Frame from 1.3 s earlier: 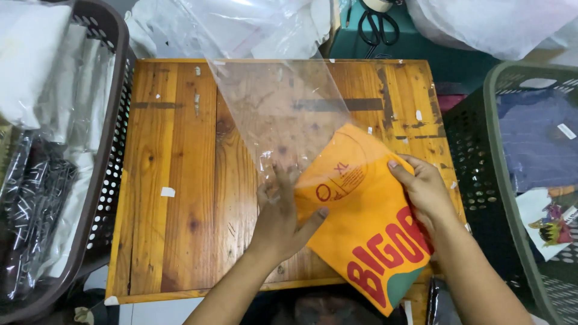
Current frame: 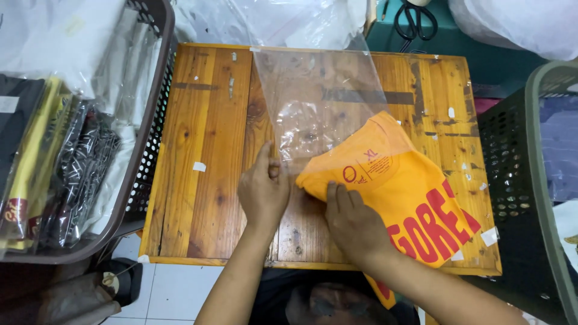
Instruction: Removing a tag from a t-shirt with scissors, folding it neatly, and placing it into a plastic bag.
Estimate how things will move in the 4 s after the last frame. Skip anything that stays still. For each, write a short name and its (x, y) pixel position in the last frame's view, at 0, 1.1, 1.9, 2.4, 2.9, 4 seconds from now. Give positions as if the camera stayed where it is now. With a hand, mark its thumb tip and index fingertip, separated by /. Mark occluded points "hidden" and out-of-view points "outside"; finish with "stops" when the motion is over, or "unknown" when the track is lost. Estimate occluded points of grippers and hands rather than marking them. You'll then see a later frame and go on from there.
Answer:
folded orange t-shirt with red lettering: (388, 197) (357, 188) (362, 186) (360, 172) (356, 167) (339, 161)
clear plastic bag: (312, 95) (302, 93) (296, 96) (296, 96) (296, 96) (267, 104)
left hand: (281, 168)/(269, 141) (282, 167)/(278, 141) (359, 262)/(364, 253) (381, 235)/(380, 237) (332, 227)/(326, 217) (335, 202)/(316, 184)
right hand: (341, 206)/(334, 182) (393, 179)/(412, 162) (423, 210)/(434, 190) (375, 264)/(378, 221) (391, 231)/(397, 210) (384, 217)/(390, 200)

